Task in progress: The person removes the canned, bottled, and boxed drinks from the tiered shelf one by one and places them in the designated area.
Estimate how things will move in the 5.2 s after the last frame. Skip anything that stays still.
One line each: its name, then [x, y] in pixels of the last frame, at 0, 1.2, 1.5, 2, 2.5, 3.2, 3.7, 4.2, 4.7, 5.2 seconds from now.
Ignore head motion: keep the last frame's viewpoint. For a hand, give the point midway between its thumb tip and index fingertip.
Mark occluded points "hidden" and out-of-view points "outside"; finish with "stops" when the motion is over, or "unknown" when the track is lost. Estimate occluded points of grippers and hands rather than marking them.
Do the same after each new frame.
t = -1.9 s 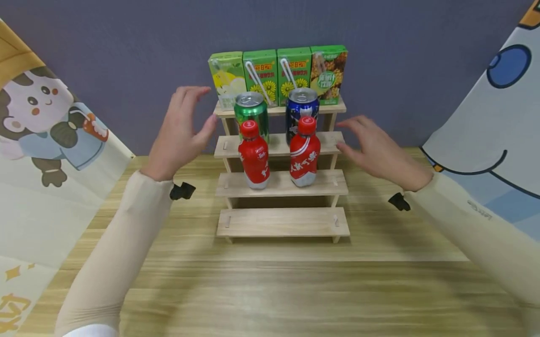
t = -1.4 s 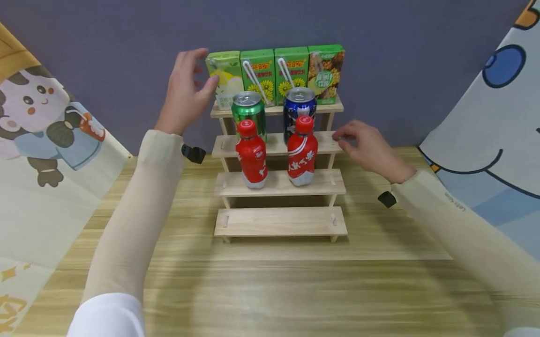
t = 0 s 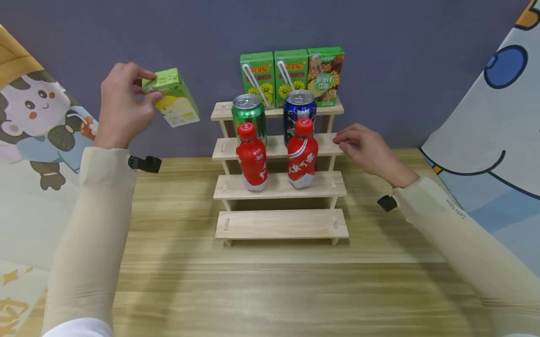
pale yellow-green drink carton: [173, 97] [206, 159] stops
green chrysanthemum tea carton: [258, 80] [258, 80] [258, 80] [258, 80] [258, 80] [258, 80] [259, 79] [258, 79] [247, 79] [194, 87]
left hand: [158, 83] [199, 150] [200, 150] [201, 147] [198, 105] [249, 60] [256, 62] [255, 66] [243, 66] [185, 72]

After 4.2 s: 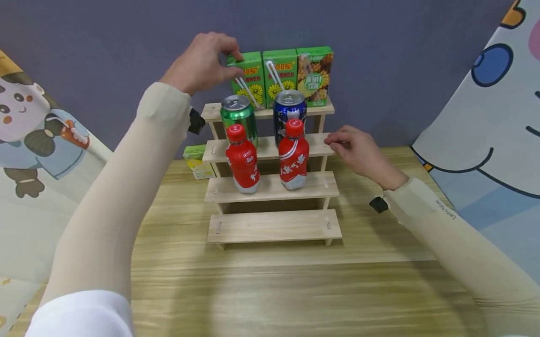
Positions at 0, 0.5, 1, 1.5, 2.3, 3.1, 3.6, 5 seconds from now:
green chrysanthemum tea carton: [247, 80] [236, 79] [181, 88] [155, 129] [166, 170] [174, 167] [178, 163] [177, 163]
left hand: [243, 66] [230, 66] [170, 72] [147, 115] [157, 164] [167, 161] [170, 156] [193, 99]

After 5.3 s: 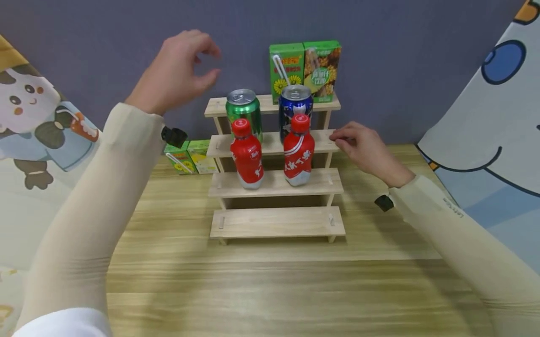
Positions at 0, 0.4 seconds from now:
left hand: [219, 62] [263, 34]

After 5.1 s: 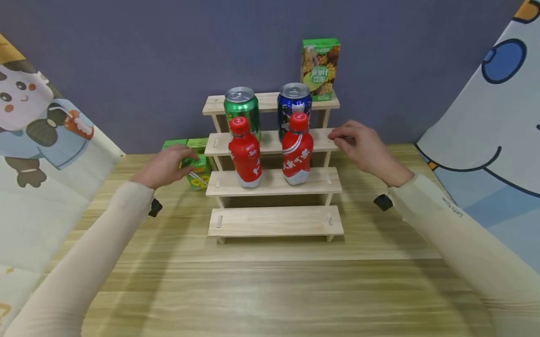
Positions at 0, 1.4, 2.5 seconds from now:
left hand: [197, 166] [197, 162] [271, 24]

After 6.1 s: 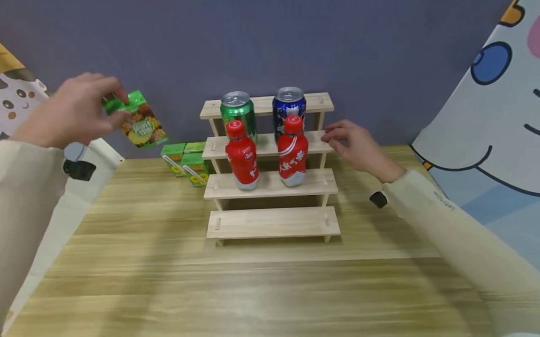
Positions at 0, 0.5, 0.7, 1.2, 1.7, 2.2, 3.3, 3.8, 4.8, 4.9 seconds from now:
green and brown drink carton: [139, 121] [166, 174] [172, 181] [174, 182] [173, 179] [174, 173] [180, 172] stops
left hand: [124, 109] [160, 165] [166, 174] [167, 176] [165, 171] [165, 169] [194, 166] [192, 156] [231, 100] [233, 101]

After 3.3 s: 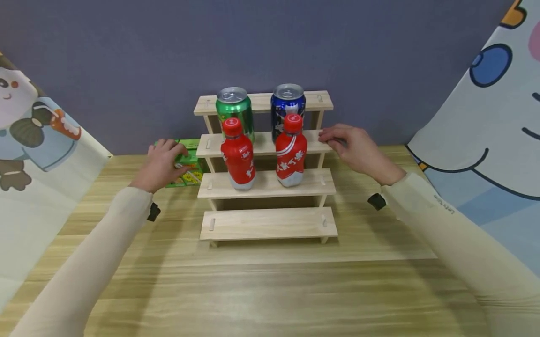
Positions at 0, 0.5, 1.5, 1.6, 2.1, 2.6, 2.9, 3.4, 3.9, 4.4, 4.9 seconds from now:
green soda can: [234, 112] [234, 112] [234, 112] [234, 112] [235, 113] [199, 112] [162, 131] [167, 180] [182, 192] [185, 188] [187, 183]
left hand: [188, 164] [187, 154] [228, 96] [230, 97] [235, 105] [192, 97] [152, 123] [161, 176] [178, 192] [180, 188] [183, 179]

